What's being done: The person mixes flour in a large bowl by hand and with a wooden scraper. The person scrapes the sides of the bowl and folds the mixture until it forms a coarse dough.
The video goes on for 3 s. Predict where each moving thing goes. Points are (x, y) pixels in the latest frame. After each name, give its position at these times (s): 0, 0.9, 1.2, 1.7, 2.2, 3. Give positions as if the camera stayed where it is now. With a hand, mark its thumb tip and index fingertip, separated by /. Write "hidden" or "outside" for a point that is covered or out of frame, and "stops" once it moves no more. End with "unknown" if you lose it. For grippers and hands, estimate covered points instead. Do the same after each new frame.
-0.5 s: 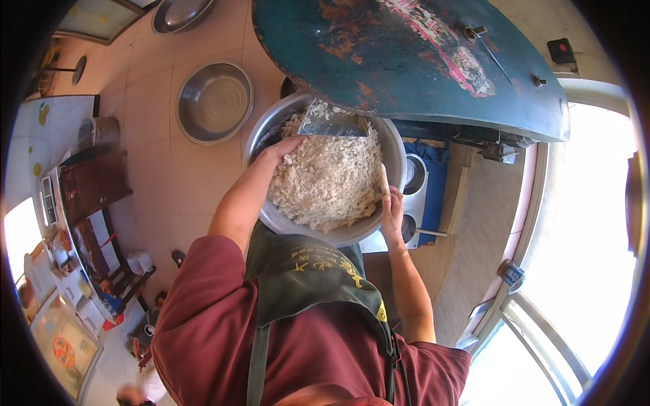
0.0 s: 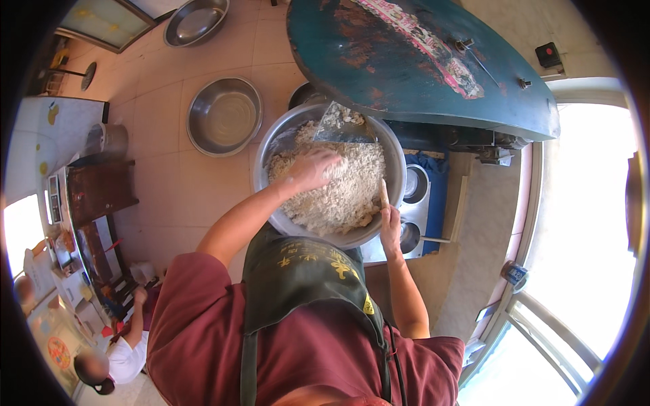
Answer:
left hand: (330, 183)/(340, 156) (317, 173)/(333, 161) (318, 173)/(325, 159) (320, 170)/(324, 162) (328, 173)/(334, 163) (339, 145)/(350, 133)
right hand: (385, 208)/(384, 203) (351, 122)/(352, 109) (343, 122)/(353, 117) (345, 120)/(350, 114) (357, 117)/(357, 108) (357, 125)/(361, 114)

